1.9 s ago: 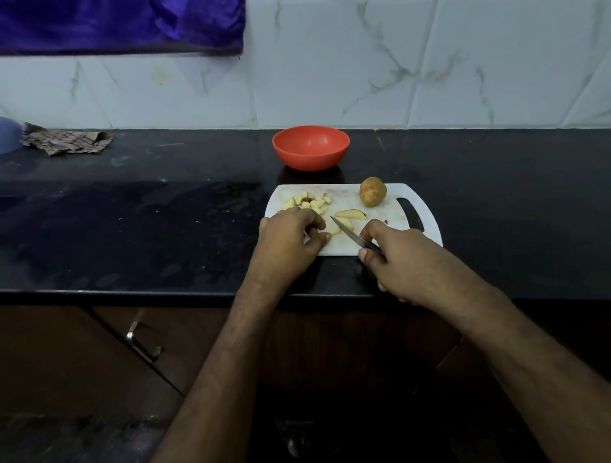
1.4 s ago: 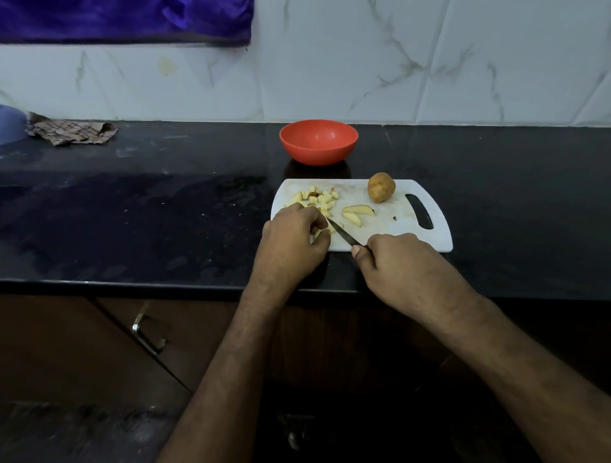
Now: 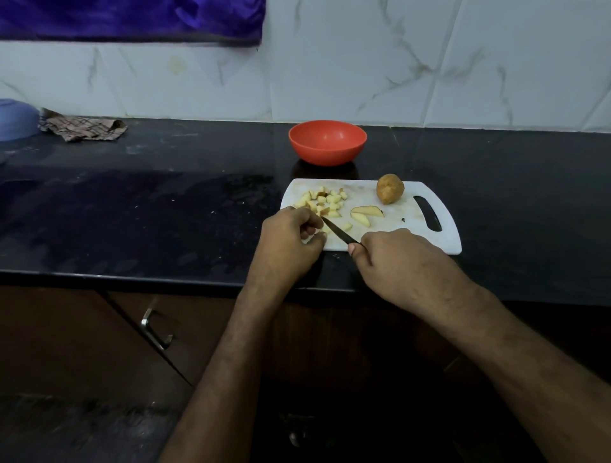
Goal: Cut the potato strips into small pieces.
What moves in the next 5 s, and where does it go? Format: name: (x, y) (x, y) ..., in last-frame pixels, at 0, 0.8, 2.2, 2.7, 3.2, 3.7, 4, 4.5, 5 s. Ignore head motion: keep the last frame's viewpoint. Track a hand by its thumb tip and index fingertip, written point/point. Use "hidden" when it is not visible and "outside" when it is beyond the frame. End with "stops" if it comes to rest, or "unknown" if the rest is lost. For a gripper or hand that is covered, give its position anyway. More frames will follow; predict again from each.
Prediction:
black-handled knife: (350, 241) (350, 249) (374, 190) (377, 195) (383, 245) (371, 241) (378, 249) (392, 193) (399, 191)
left hand: (322, 232)/(321, 223) (316, 230)/(317, 222) (325, 205)/(327, 200) (359, 225)/(351, 216) (351, 222)/(350, 217) (345, 223)/(350, 224) (342, 216)/(342, 215) (359, 221)/(352, 216) (362, 210)/(351, 193)
right hand: (347, 241)/(365, 259) (351, 256)/(363, 266) (362, 222)/(379, 209) (367, 219)/(374, 207) (384, 246)/(400, 268) (375, 249)/(380, 250) (380, 253)/(395, 265) (393, 194)/(400, 203) (398, 195)/(411, 217)

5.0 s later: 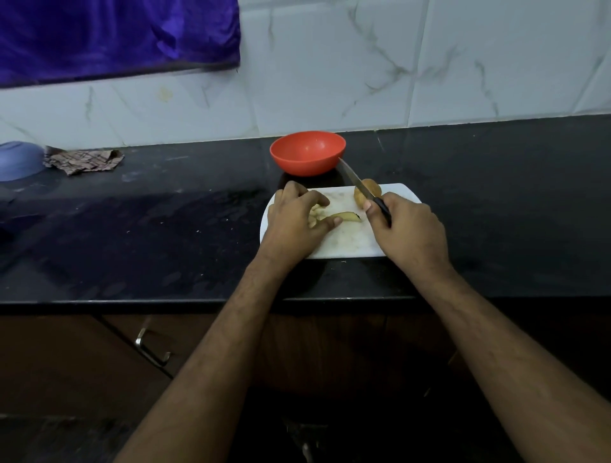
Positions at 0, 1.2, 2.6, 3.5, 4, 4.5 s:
black-handled knife: (369, 196) (369, 221) (369, 244) (367, 247) (357, 249) (356, 250)
long potato strip with skin: (345, 217) (345, 238) (338, 238) (337, 245) (332, 240) (333, 239)
left hand: (337, 217)/(326, 202) (340, 236)/(340, 230) (341, 236)/(337, 236) (337, 230)/(336, 223) (344, 243)/(334, 224) (348, 245)/(334, 224)
right hand: (369, 200)/(384, 220) (368, 230)/(369, 231) (366, 246)/(384, 262) (368, 252)/(371, 256) (359, 248)/(368, 263) (359, 251)/(369, 264)

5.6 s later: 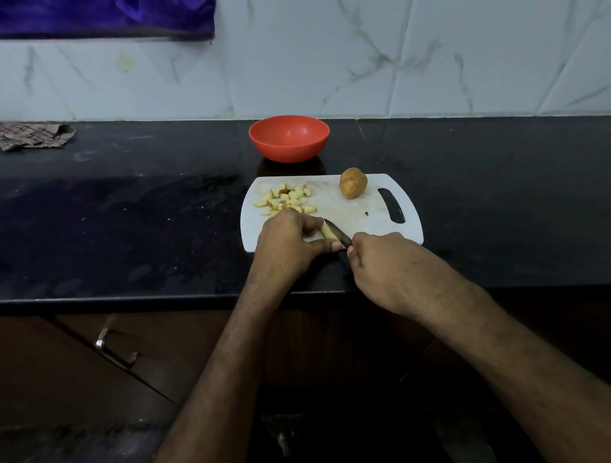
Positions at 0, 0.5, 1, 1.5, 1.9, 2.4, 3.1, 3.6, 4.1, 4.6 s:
black-handled knife: (347, 242) (347, 247) (350, 243) (353, 231) (332, 191) (321, 200) (323, 186) (326, 190) (345, 205) (355, 229)
long potato strip with skin: (328, 231) (326, 230) (322, 229) (322, 227) (321, 226) (317, 222) (323, 226) (323, 228) (329, 225) (327, 225)
left hand: (341, 241)/(322, 216) (339, 238)/(322, 210) (322, 238)/(316, 220) (336, 234)/(320, 212) (332, 234)/(317, 209) (327, 230)/(321, 217) (330, 232)/(319, 208) (336, 231)/(314, 218) (321, 222)/(321, 219) (320, 222)/(322, 207)
right hand: (348, 245)/(358, 255) (356, 260)/(363, 269) (351, 247)/(366, 259) (345, 235)/(362, 241) (324, 222)/(330, 207) (318, 218)/(322, 203) (330, 197)/(328, 187) (330, 202)/(329, 198) (343, 221)/(345, 218) (356, 233)/(365, 243)

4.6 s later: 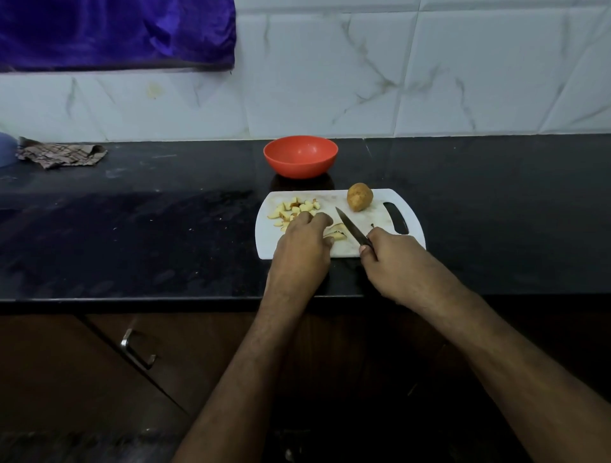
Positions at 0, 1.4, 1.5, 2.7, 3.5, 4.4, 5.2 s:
black-handled knife: (361, 239) (351, 253) (351, 254) (340, 253) (328, 222) (344, 216) (345, 203)
left hand: (328, 233)/(330, 219) (323, 230)/(324, 224) (323, 233)/(323, 226) (315, 234)/(316, 236) (317, 233)/(320, 233) (317, 237)/(311, 228) (322, 228)/(313, 220)
right hand: (361, 242)/(370, 252) (360, 271)/(362, 268) (359, 268)/(364, 268) (349, 266)/(352, 266) (325, 239)/(325, 231) (347, 231)/(341, 219) (345, 220)/(340, 208)

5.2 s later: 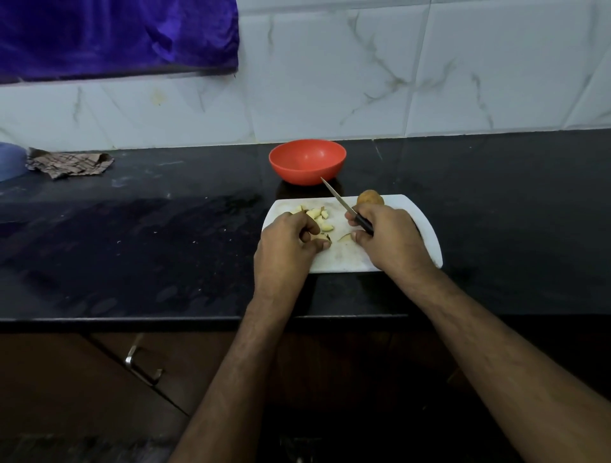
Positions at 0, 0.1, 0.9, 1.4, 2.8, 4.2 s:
black-handled knife: (353, 212) (349, 213) (363, 263) (352, 263) (373, 212) (412, 198)
thin potato sliver: (345, 237) (345, 237) (339, 249) (340, 248) hidden hidden
left hand: (330, 240)/(320, 232) (328, 242)/(321, 235) (331, 244)/(331, 249) (326, 244)/(328, 252) (362, 244)/(357, 245) (373, 224)/(375, 184)
right hand: (354, 231)/(348, 218) (355, 230)/(346, 222) (366, 265)/(381, 283) (364, 270)/(363, 268) (371, 215)/(378, 214) (402, 201)/(403, 223)

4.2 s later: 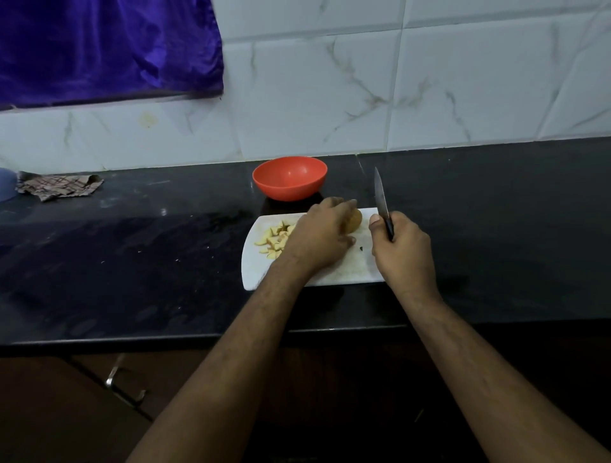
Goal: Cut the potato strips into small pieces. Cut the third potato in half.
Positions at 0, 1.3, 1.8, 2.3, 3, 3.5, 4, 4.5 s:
black-handled knife: (385, 212) (365, 234) (361, 240) (357, 241) (349, 235) (353, 245) (356, 256) (364, 266)
brown potato: (351, 221) (341, 246) stops
left hand: (352, 238)/(352, 199) (353, 258)/(339, 225) (350, 257)/(338, 220) (349, 256)/(338, 220) (349, 257)/(338, 223) (347, 259)/(335, 223) (345, 261)/(335, 224) (345, 259)/(333, 230)
right hand: (375, 215)/(378, 236) (368, 235)/(359, 229) (364, 243)/(377, 258) (358, 254)/(369, 266) (365, 247)/(364, 260) (365, 256)/(369, 264) (373, 271)/(377, 278) (378, 278)/(383, 285)

